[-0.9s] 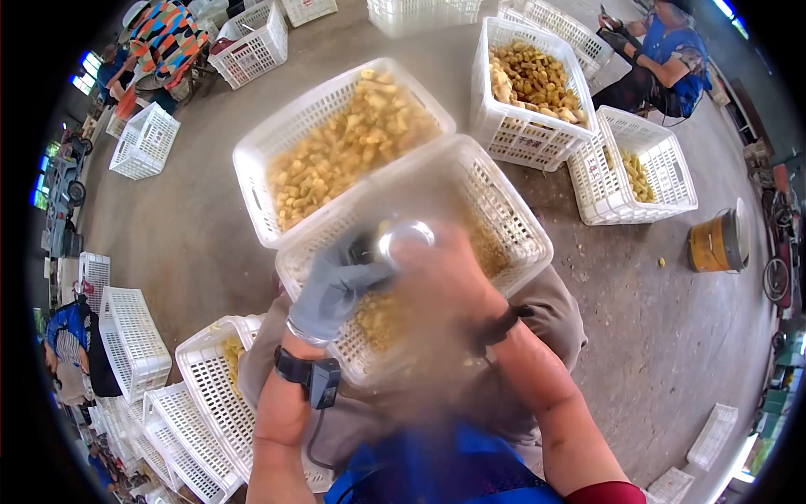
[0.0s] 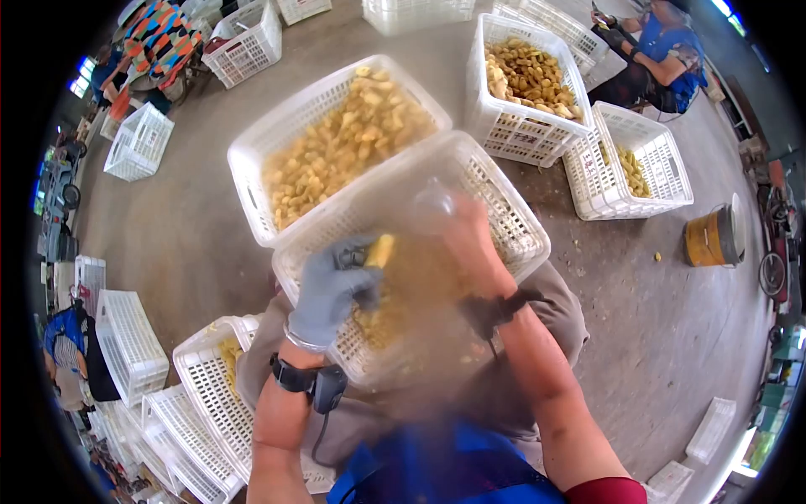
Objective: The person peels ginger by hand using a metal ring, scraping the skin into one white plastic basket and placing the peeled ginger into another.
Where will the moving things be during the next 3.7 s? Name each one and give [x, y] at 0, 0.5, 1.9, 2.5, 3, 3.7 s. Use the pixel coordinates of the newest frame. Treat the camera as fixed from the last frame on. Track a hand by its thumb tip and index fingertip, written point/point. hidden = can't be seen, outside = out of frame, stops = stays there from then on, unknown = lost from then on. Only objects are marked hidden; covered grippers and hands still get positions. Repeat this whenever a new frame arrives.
metal peeling ring: [433, 205] [429, 204] [424, 220] [409, 227] [425, 214] [402, 237]
small yellow ginger piece: [379, 253] [397, 258] [391, 251] [379, 252] [368, 236] [380, 253]
left hand: [378, 273]/[378, 241] [387, 273]/[390, 249] [389, 262]/[390, 245] [383, 258]/[380, 234] [364, 247]/[358, 225] [392, 269]/[392, 243]
right hand: [415, 211]/[416, 201] [414, 208]/[413, 199] [413, 225]/[407, 212] [392, 222]/[391, 219] [413, 217]/[410, 213] [391, 241]/[390, 232]

